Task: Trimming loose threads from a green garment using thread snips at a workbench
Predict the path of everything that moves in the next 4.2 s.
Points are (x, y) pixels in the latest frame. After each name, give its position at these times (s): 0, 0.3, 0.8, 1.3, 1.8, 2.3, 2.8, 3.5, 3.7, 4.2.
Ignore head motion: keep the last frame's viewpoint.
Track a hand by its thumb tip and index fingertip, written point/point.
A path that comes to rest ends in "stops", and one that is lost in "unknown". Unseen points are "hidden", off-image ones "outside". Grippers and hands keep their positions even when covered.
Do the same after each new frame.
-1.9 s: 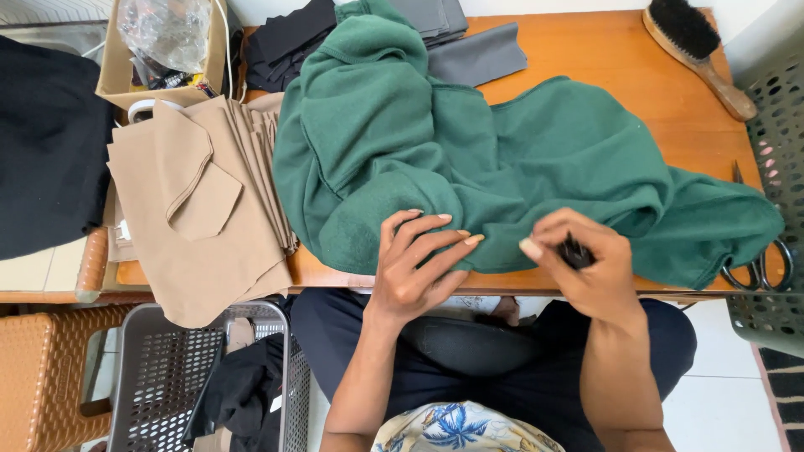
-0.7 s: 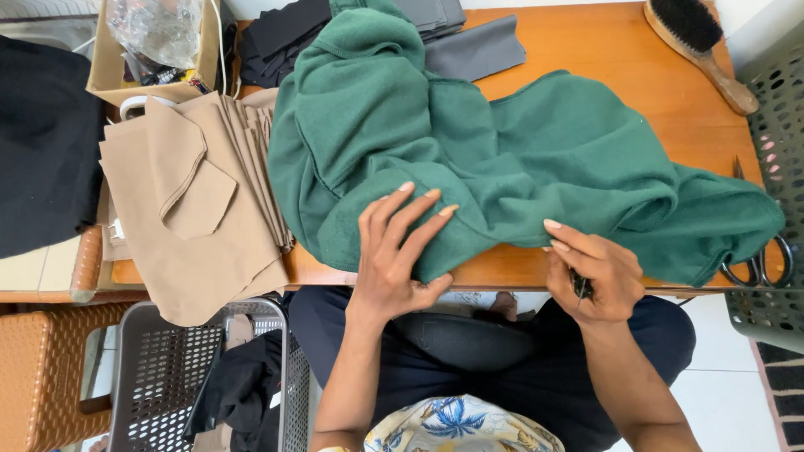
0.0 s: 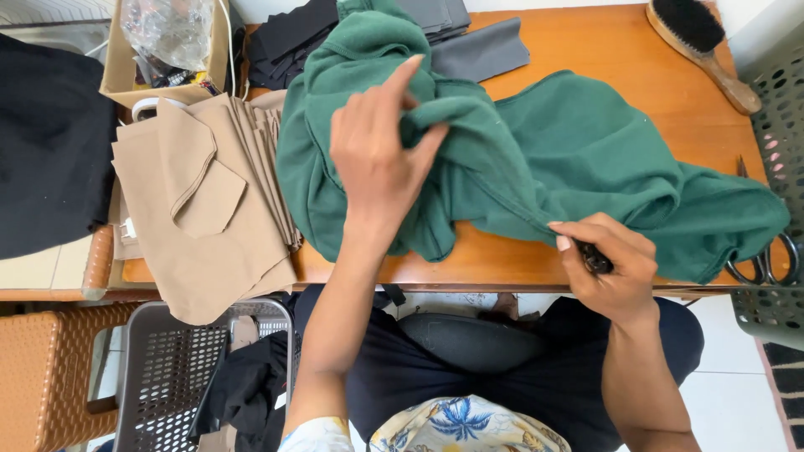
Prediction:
black thread snips: (594, 257) (602, 248) (552, 225) (583, 227) (670, 221) (689, 221) (656, 200) (601, 258) (542, 255) (600, 213)
left hand: (436, 108)/(416, 66) (480, 113)/(460, 84) (459, 136)/(424, 88) (462, 247)/(409, 232) (358, 222)/(374, 198) (322, 198)/(340, 175) (467, 240)/(450, 196) (448, 203)/(439, 224) (463, 211)/(468, 222) (447, 267)/(381, 253)
right hand: (564, 233)/(554, 227) (579, 222)/(576, 224) (534, 207)/(529, 199) (548, 200)/(543, 204) (627, 187)/(630, 192) (656, 189)/(657, 197) (624, 177)/(614, 193) (570, 210)/(582, 205) (493, 229)/(514, 194) (552, 185)/(559, 190)

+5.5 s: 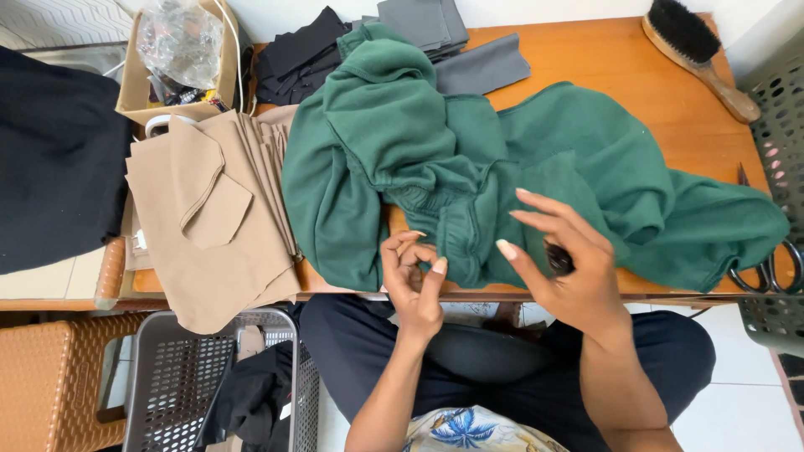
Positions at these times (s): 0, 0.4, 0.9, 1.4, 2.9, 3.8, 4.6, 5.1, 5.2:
black thread snips: (559, 257) (497, 226) (527, 286) (550, 300) (563, 295) (560, 314) (561, 315) (567, 302) (571, 302)
left hand: (439, 260)/(417, 240) (435, 246)/(418, 220) (432, 257)/(419, 226) (474, 268)/(443, 219) (470, 283)/(427, 249) (481, 290)/(454, 267) (490, 269)/(447, 270) (484, 250)/(447, 253) (491, 254)/(445, 260)
right hand: (507, 245)/(515, 221) (462, 237)/(468, 196) (488, 265)/(491, 261) (506, 271)/(514, 265) (522, 263)/(517, 274) (497, 276)/(500, 277) (502, 296)/(525, 265) (521, 274)/(529, 273) (524, 273)/(534, 272)

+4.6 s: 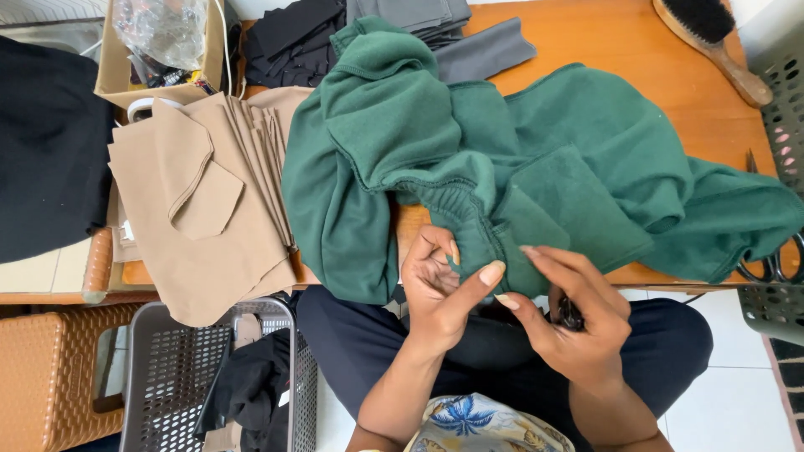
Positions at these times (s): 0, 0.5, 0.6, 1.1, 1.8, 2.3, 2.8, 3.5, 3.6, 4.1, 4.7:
black thread snips: (570, 313) (576, 299) (581, 298) (583, 341) (572, 321) (581, 333) (587, 310) (611, 345) (620, 314) (595, 316) (568, 321)
left hand: (497, 266)/(452, 266) (491, 245)/(452, 248) (498, 248)/(449, 255) (507, 272)/(461, 289) (521, 284)/(474, 308) (517, 283)/(471, 307) (517, 283)/(477, 306) (489, 264)/(437, 284) (488, 262)/(437, 284) (496, 268)/(448, 290) (510, 281)/(462, 303)
right hand: (508, 293)/(532, 260) (528, 268)/(536, 268) (531, 268)/(541, 267) (562, 323)/(560, 298) (560, 303)/(555, 294) (557, 307)/(555, 292) (535, 294)/(545, 259) (560, 361)/(562, 326) (554, 310)/(575, 268) (614, 325)/(569, 264) (540, 293)/(544, 282)

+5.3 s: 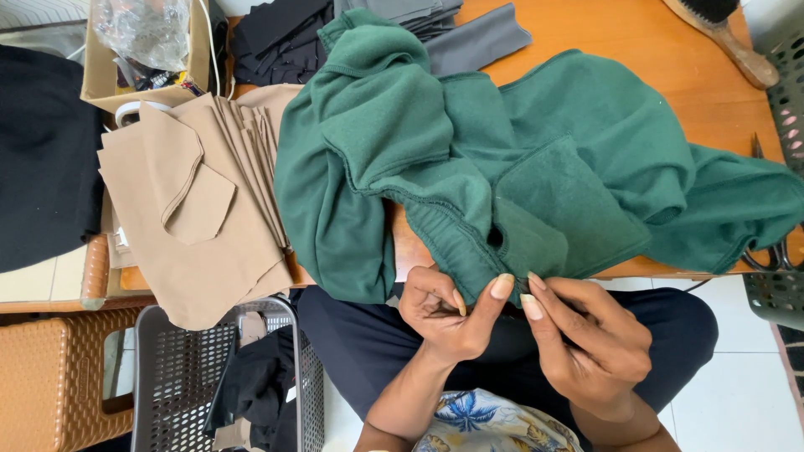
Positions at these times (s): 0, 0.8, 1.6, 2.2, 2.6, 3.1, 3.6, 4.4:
black thread snips: (562, 323) (570, 312) (607, 229) (682, 209) (686, 192) (548, 258) (694, 185) (639, 180)
left hand: (503, 282)/(454, 304) (492, 279)/(448, 301) (504, 285)/(446, 225) (441, 274)/(469, 206) (450, 253)/(462, 203) (484, 236)/(494, 216) (437, 180)/(423, 150) (331, 168)/(360, 136)
right hand: (532, 294)/(533, 283) (550, 302)/(553, 278) (553, 204)/(561, 223) (627, 170)/(622, 202) (642, 152)/(630, 185) (501, 250)/(508, 201) (638, 151)/(640, 150) (591, 163)/(589, 156)

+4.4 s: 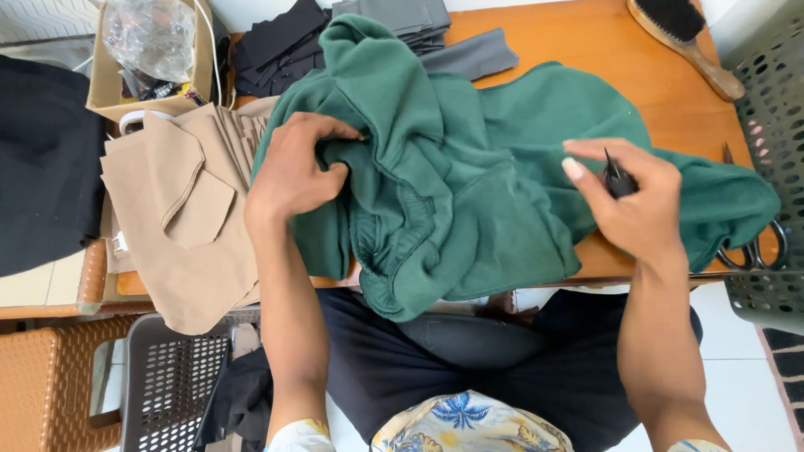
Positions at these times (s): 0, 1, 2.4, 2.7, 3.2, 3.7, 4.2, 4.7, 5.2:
green sweatpants: (484, 176) (470, 155) (466, 171) (468, 169) (473, 170) (475, 171) (476, 170) (476, 171) (474, 178)
black thread snips: (617, 177) (655, 108) (594, 222) (577, 262) (574, 272) (553, 298) (555, 305) (553, 283) (560, 284)
left hand: (330, 169)/(358, 140) (252, 111)/(204, 85) (458, 237)/(463, 220) (467, 254)/(476, 209) (458, 244)/(464, 207) (460, 256)/(455, 202) (469, 263)/(459, 230) (491, 285)/(483, 267) (462, 214)/(467, 185)
right hand: (573, 162)/(571, 156) (634, 92)/(634, 97) (542, 219)/(554, 201) (521, 260)/(531, 230) (507, 262)/(523, 254) (481, 278)/(498, 266) (489, 289)/(491, 282) (493, 270)/(515, 258) (508, 283)/(521, 286)

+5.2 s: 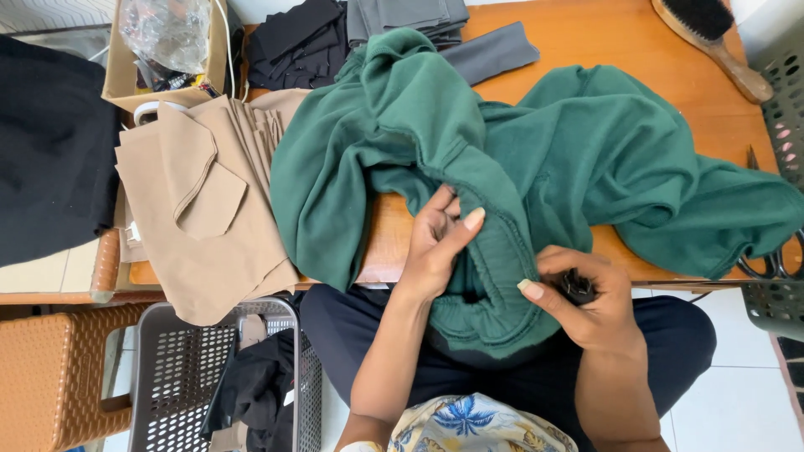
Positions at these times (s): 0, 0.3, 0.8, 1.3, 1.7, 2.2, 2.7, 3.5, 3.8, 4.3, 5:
black thread snips: (575, 288) (568, 287) (568, 291) (564, 288) (554, 287) (583, 281) (581, 277) (569, 264) (566, 273) (563, 276) (557, 258)
left hand: (477, 213)/(482, 183) (472, 205)/(439, 174) (481, 239)/(439, 191) (500, 269)/(479, 235) (503, 268)/(487, 259) (502, 262)/(492, 252) (504, 258)/(499, 241) (507, 249)/(493, 240) (513, 249)/(495, 240) (514, 251)/(496, 239) (488, 244)/(484, 232)
right hand: (521, 284)/(535, 288) (524, 281)/(533, 287) (517, 296)/(519, 283) (506, 252)/(534, 226) (526, 224)/(527, 229) (555, 229)/(550, 237) (526, 239)/(543, 216) (546, 245)/(532, 231) (546, 250)/(531, 226) (536, 250)/(528, 236) (550, 258)/(535, 219)

